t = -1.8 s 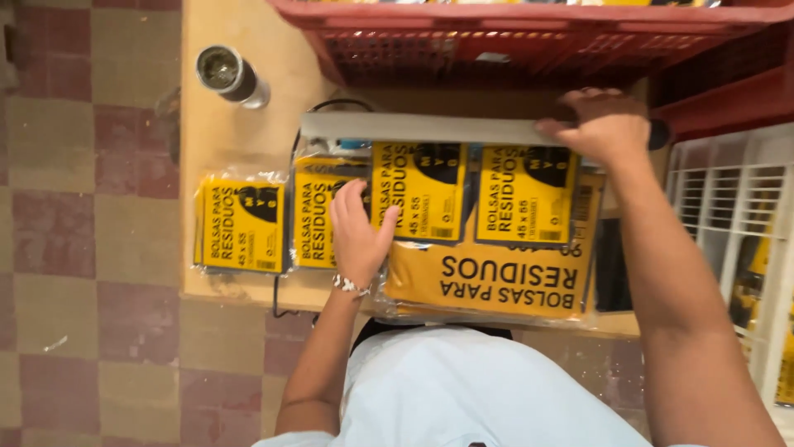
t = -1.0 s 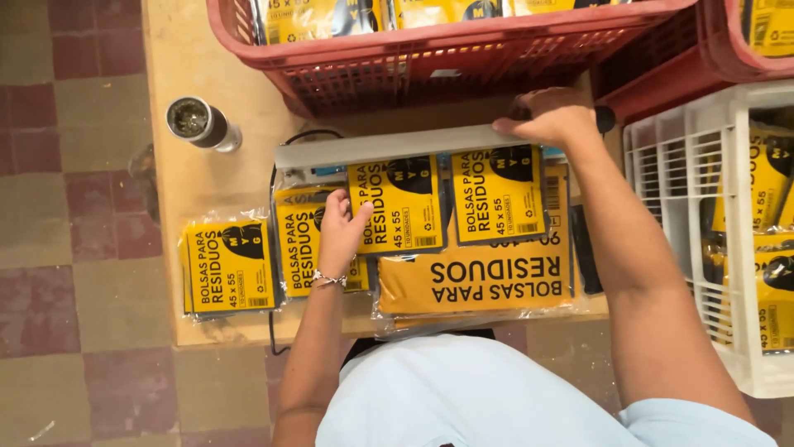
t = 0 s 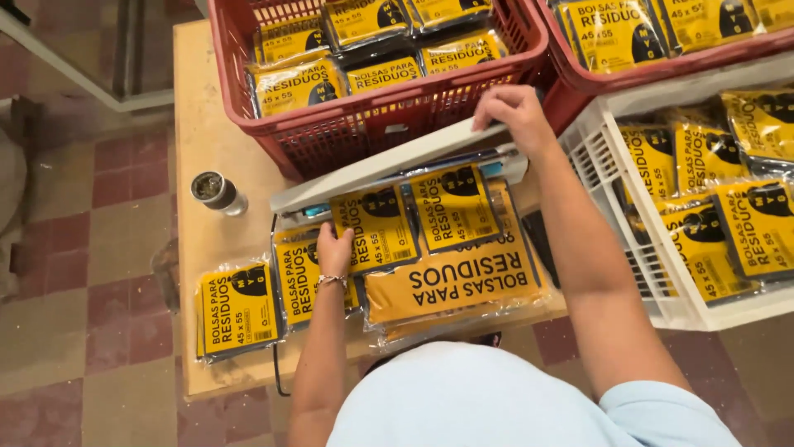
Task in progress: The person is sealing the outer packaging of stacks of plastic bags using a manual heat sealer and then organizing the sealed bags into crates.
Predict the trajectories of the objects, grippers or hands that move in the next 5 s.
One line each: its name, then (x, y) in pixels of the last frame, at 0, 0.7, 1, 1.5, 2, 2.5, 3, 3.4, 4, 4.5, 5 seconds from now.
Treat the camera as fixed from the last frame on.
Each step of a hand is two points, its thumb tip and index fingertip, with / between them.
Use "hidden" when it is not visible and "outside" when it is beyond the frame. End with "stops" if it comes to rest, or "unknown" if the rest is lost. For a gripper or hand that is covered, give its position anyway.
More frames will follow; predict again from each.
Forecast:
white heat sealer arm with dark handle: (397, 160) (418, 146) stops
yellow 45x55 pack of trash bags: (373, 228) (407, 272) (476, 246) (603, 252) (601, 262) (668, 166) stops
yellow 45x55 pack of trash bags: (454, 207) (459, 215) (490, 223) (616, 244) (618, 252) hidden hidden hidden hidden hidden hidden
yellow 45x55 pack of trash bags: (313, 273) (313, 273) (313, 273) (313, 273) (313, 273) (313, 273) (320, 273) (340, 288) (392, 254) (383, 241) (375, 234)
yellow 45x55 pack of trash bags: hidden hidden hidden hidden hidden hidden hidden (334, 256) (461, 223) (457, 207) (458, 207)
left hand: (354, 230)/(335, 226) (380, 269)/(379, 264) (447, 243)/(450, 232) (573, 207)/(572, 213) (574, 209)/(576, 216) (372, 267)/(363, 266) (300, 261)/(287, 260) (303, 286)/(293, 280) (355, 226)/(351, 227) (340, 213)/(343, 216) (332, 213)/(331, 209)
right hand: (474, 118)/(472, 132) (482, 217)/(485, 194) (514, 243)/(509, 219) (619, 259)/(626, 231) (634, 258)/(639, 240) (656, 147)/(654, 134) (444, 232)/(441, 210) (366, 242)/(353, 231) (476, 182)/(474, 173) (472, 168)/(473, 155) (480, 168)/(485, 147)

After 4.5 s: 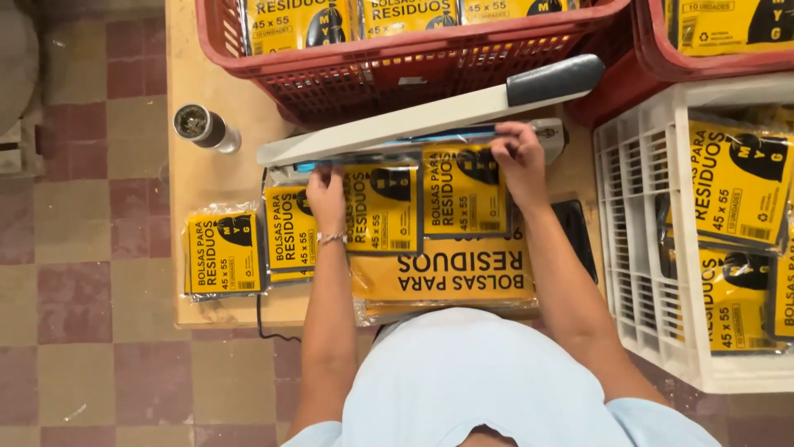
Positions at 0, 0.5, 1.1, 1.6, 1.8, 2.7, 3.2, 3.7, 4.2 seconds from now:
white heat sealer arm with dark handle: (431, 117) (431, 117) (431, 117) (431, 117) (431, 117) (431, 117) (431, 117) (431, 117) (412, 127)
yellow 45x55 pack of trash bags: (380, 207) (372, 199) (366, 193) stops
left hand: (335, 171)/(339, 175) (327, 169)/(327, 163) (348, 171)/(341, 171) (432, 169)/(422, 157) (450, 162)/(439, 165) (466, 197)/(456, 162) (447, 209)/(422, 170) (443, 218)/(415, 179) (448, 212)/(423, 174)
right hand: (493, 146)/(497, 130) (504, 144)/(515, 120) (501, 145)/(513, 123) (512, 176)/(527, 157) (516, 164)/(533, 146) (467, 177)/(463, 160) (451, 174)/(448, 146) (474, 165)/(468, 152) (479, 91)/(502, 95)

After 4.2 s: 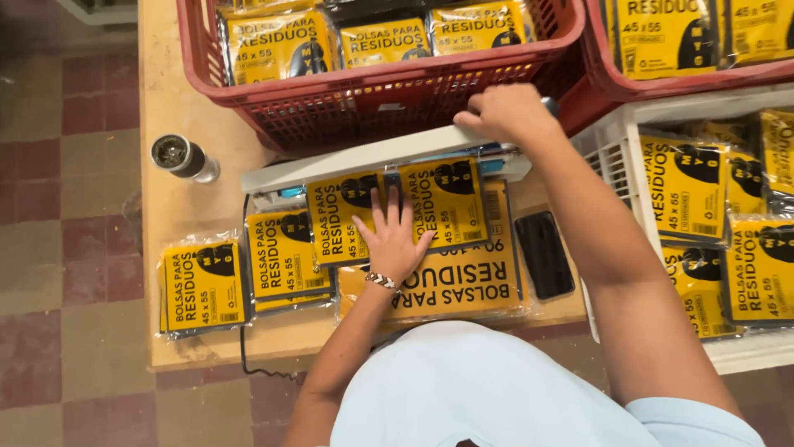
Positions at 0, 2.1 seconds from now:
right hand: (459, 115)/(478, 118) (444, 146)/(467, 138)

